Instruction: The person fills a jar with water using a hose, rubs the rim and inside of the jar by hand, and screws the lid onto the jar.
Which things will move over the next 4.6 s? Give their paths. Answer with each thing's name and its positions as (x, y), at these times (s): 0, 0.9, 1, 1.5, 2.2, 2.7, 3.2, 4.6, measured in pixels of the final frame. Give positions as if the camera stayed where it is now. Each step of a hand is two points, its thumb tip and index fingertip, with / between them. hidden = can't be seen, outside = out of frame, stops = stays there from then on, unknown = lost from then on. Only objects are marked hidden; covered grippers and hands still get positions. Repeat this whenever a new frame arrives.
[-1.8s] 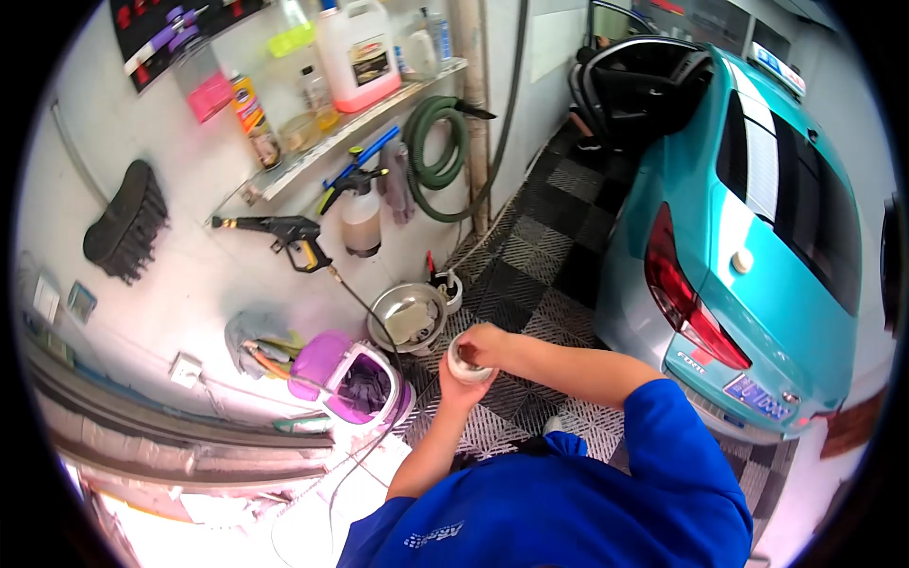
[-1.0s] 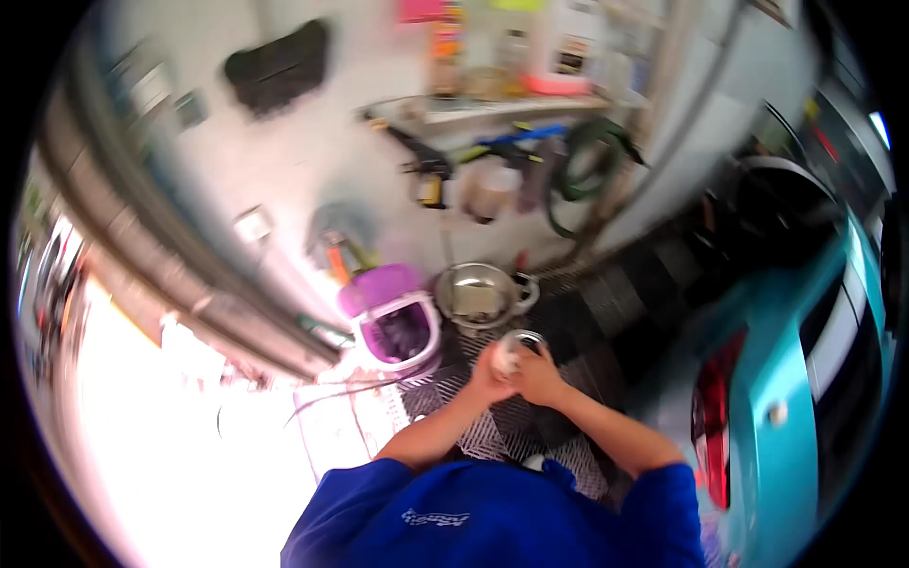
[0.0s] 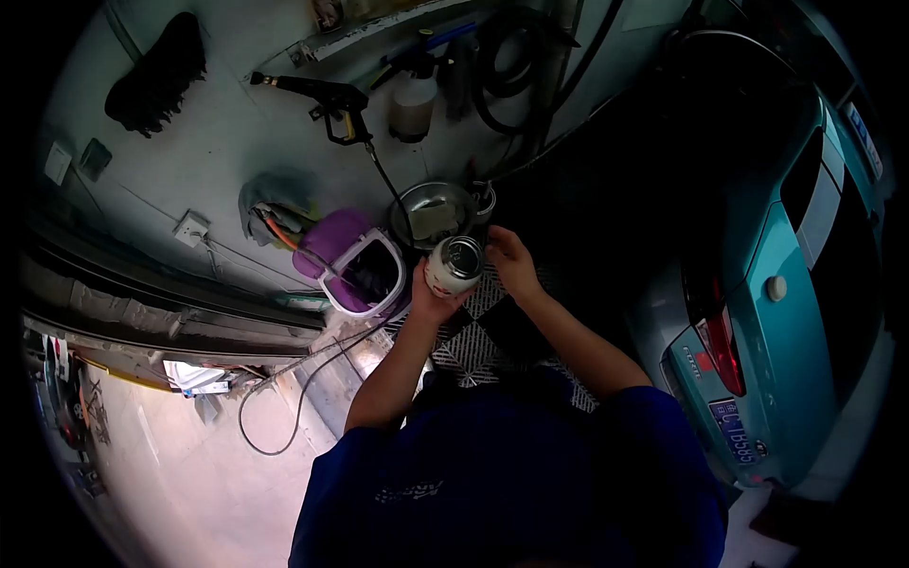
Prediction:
cream jar with red pattern and steel rim: (453, 267) (495, 261) (495, 262) (490, 255) (489, 262) (488, 260) (473, 252) (475, 259)
left hand: (424, 257)/(453, 250) (469, 243)/(500, 247) (467, 244)/(499, 245) (462, 243)/(496, 237) (454, 252)/(488, 249) (451, 253)/(486, 250) (431, 254)/(465, 234) (436, 257)/(471, 249)
right hand: (485, 251)/(489, 227) (516, 254)/(517, 247) (515, 247)/(518, 243) (516, 241)/(511, 227) (502, 246)/(502, 216) (505, 223)/(510, 221) (499, 251)/(499, 223) (486, 218)/(486, 209)

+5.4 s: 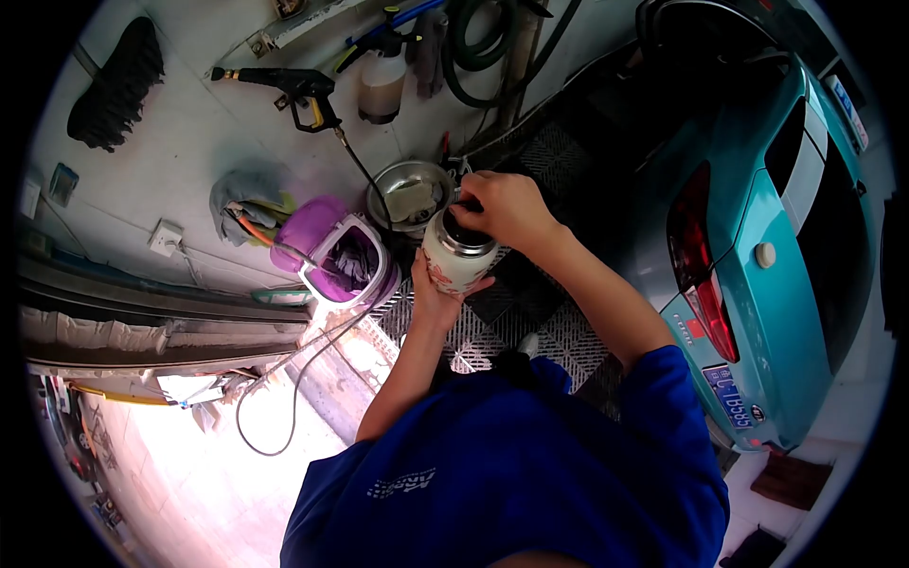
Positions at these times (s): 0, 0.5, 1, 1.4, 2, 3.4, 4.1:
cream jar with red pattern and steel rim: (460, 250) (462, 247) (459, 252) (453, 246) (459, 249) (467, 257) (471, 269)
left hand: (416, 247)/(452, 232) (419, 244)/(457, 230) (419, 243)/(463, 233) (412, 244)/(448, 229) (418, 244)/(446, 224) (429, 248)/(465, 235) (457, 269)/(474, 250)
right hand: (468, 208)/(472, 198) (472, 204)/(477, 193) (457, 215)/(478, 200) (456, 220)/(472, 199) (481, 224)/(473, 200) (484, 229)/(479, 211) (460, 233)/(472, 229)

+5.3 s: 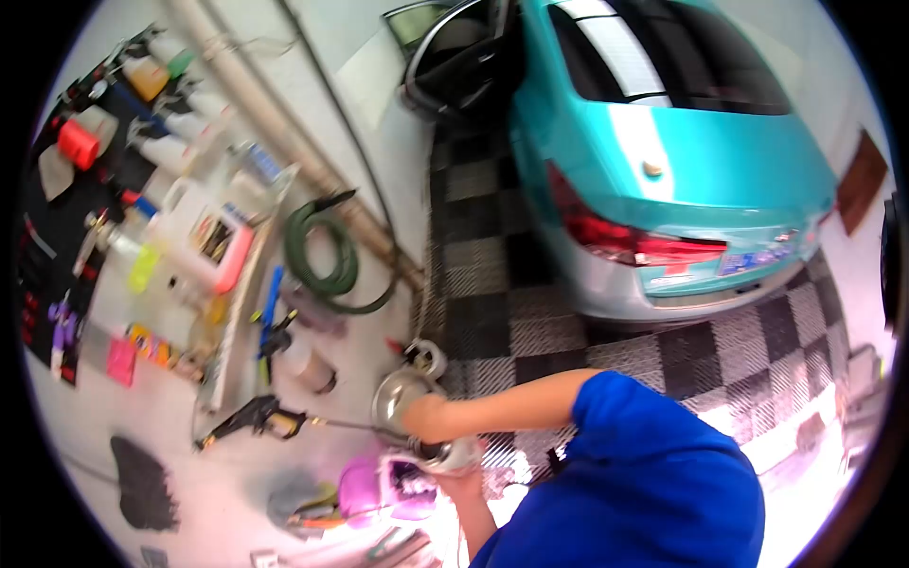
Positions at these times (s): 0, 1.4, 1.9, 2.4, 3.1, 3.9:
cream jar with red pattern and steel rim: (452, 450) (442, 439) (438, 434) (436, 452) (429, 454) (420, 457)
left hand: (417, 457)/(436, 433) (417, 449)/(435, 419) (416, 446)/(430, 421) (420, 459)/(430, 436) (416, 468)/(420, 444) (389, 483)/(387, 457)
right hand: (432, 431)/(427, 425) (412, 424)/(403, 434) (417, 417)/(405, 414) (399, 442)/(394, 439) (409, 440)/(395, 430) (395, 428)/(390, 422)

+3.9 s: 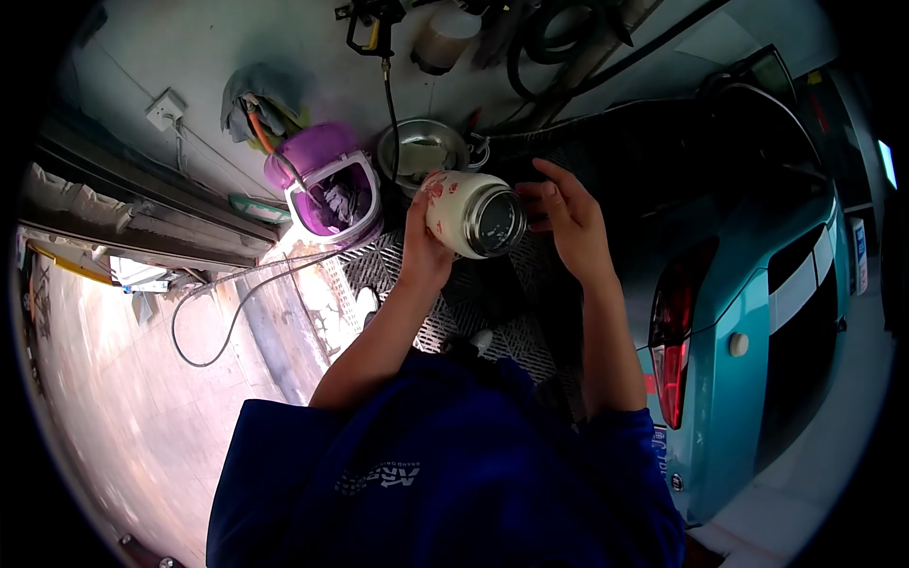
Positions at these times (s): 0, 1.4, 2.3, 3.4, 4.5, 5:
cream jar with red pattern and steel rim: (470, 214) (495, 208) (517, 230) (527, 225) (568, 247) (527, 247)
round cream jar lid: (739, 344) (739, 344) (739, 344) (739, 344) (753, 321) (618, 236)
left hand: (415, 191)/(443, 172) (452, 195)/(478, 197) (482, 214)/(495, 219) (526, 214)/(543, 217) (545, 225)/(583, 230) (497, 220)/(530, 230)
right hand: (543, 181)/(529, 168) (484, 239)/(497, 216) (489, 256)/(492, 233) (597, 329)/(602, 323) (753, 321)/(759, 320) (612, 255)/(630, 204)

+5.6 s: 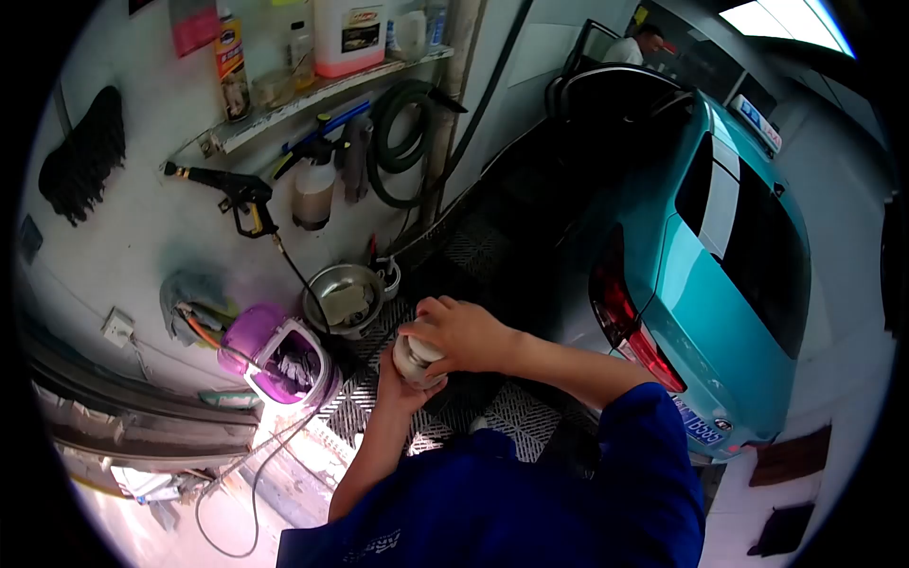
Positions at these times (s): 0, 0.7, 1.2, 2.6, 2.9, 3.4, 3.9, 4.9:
cream jar with red pattern and steel rim: (415, 362) (438, 356) (430, 350) (398, 345) (406, 371) (413, 354) (410, 346) (380, 338)
round cream jar lid: (425, 345) (454, 334) (447, 334) (414, 333) (421, 360) (415, 322) (413, 324) (385, 314)
left hand: (391, 341)/(423, 340) (408, 336)/(439, 337) (399, 332)/(429, 332) (372, 335)/(400, 323) (388, 334)/(428, 334) (385, 334)/(414, 317) (379, 331)/(409, 320) (342, 333)/(383, 325)
right hand: (433, 374)/(404, 329) (481, 347)/(433, 324) (451, 357)/(432, 312) (403, 335)/(426, 305) (427, 381)/(412, 337) (392, 328)/(425, 304) (401, 335)/(405, 305) (444, 335)/(454, 306)

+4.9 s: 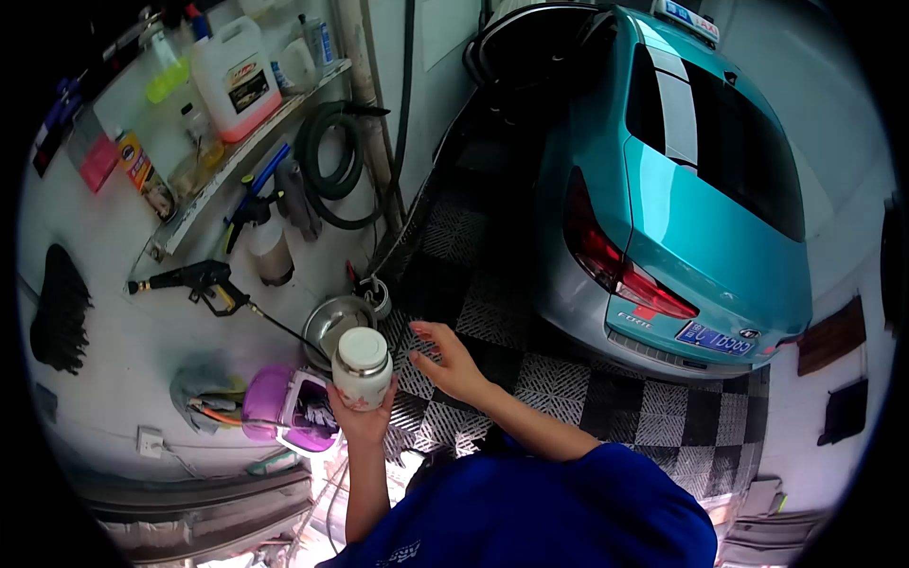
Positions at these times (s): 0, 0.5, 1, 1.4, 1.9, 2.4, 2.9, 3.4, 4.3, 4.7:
cream jar with red pattern and steel rim: (362, 373) (368, 303) (380, 300) (359, 343) (306, 384) (307, 393) (318, 384) (369, 336) (297, 341) (290, 343)
round cream jar lid: (361, 348) (415, 301) (408, 319) (402, 334) (274, 385) (349, 377) (375, 377) hidden hidden hidden
left hand: (326, 381)/(361, 360) (363, 313)/(333, 263) (392, 312)/(366, 259) (354, 344)/(312, 314) (276, 400)/(308, 354) (288, 427)/(284, 385) (294, 417)/(285, 373) (387, 361)/(297, 306) (323, 347)/(257, 330) (304, 345)/(247, 346)
right hand: (412, 356)/(414, 323) (441, 335)/(430, 336) (439, 335)/(426, 334) (448, 334)/(437, 326) (650, 241)/(626, 328) (784, 387)/(760, 397) (754, 323)/(735, 381) (389, 376)/(386, 308) (450, 347)/(437, 342) (433, 352)/(418, 350)

